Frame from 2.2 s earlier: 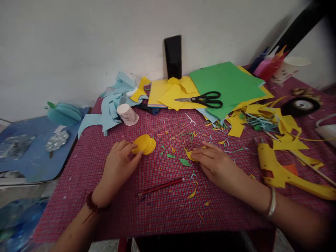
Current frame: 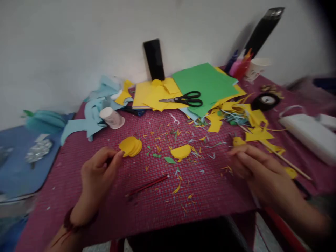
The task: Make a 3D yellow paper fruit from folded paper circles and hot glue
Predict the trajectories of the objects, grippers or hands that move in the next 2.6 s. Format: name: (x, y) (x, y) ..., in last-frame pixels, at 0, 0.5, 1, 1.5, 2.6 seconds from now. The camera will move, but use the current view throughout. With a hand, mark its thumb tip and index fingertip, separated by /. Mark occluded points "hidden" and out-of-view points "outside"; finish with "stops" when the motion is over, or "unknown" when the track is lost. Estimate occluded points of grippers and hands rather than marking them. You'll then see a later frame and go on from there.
folded yellow paper circle: (128, 146) (127, 145) (149, 148) (186, 189) (191, 178)
left hand: (123, 154)/(121, 161) (121, 152)/(123, 154) (145, 153)/(145, 156) (178, 182)/(175, 183) (192, 172)/(191, 177)
right hand: (235, 153)/(229, 155) (216, 170)/(211, 170) unknown

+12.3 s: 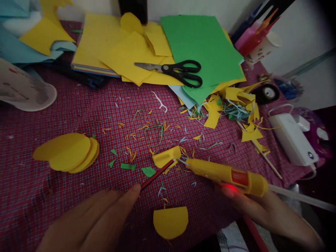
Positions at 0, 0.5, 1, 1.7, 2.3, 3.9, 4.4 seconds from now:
red pencil: hidden hidden hidden (146, 157) (145, 158) (142, 157) (124, 174)
yellow hot glue gun: (228, 178) (228, 178) (227, 181) (206, 177) (208, 179) (255, 183) (248, 162)
right hand: (222, 192)/(211, 181) (223, 193)/(212, 181) (219, 194)/(221, 198) (198, 188)/(202, 195) (198, 189)/(202, 196) (228, 184)/(230, 171) (250, 175)/(253, 163)

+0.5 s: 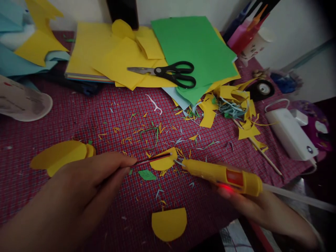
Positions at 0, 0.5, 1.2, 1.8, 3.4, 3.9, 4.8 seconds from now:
red pencil: hidden hidden (141, 161) (140, 161) (138, 161) (119, 179) (63, 204)
yellow hot glue gun: (224, 177) (223, 180) (201, 178) (203, 179) (250, 181) (245, 159) (242, 165)
right hand: (219, 193)/(209, 181) (215, 194)/(217, 198) (193, 189)/(197, 196) (193, 190)/(198, 197) (224, 184)/(225, 170) (248, 172)/(250, 160) (252, 181)/(250, 166)

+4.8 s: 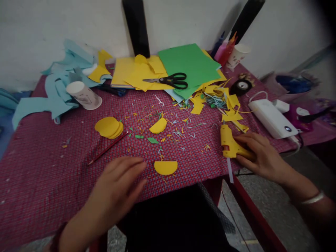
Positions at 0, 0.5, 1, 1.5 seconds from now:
folded yellow paper circle: (166, 167) (169, 156) (163, 123) (159, 126)
yellow hot glue gun: (228, 143) (228, 136) stops
left hand: (140, 176)/(146, 165) (157, 174)/(167, 168) (167, 164)/(171, 161) (156, 153)/(161, 151)
right hand: (235, 153)/(232, 140) (203, 158)/(196, 147) (166, 116)/(166, 116) (159, 120)/(158, 113)

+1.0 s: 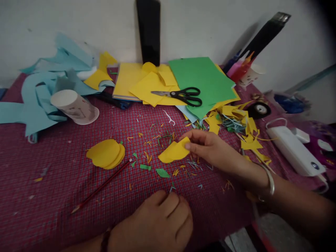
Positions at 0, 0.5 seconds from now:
folded yellow paper circle: (176, 151) (171, 155)
left hand: (188, 223)/(190, 211) (170, 199)/(173, 189)
right hand: (183, 145)/(182, 144) (173, 149)/(171, 138)

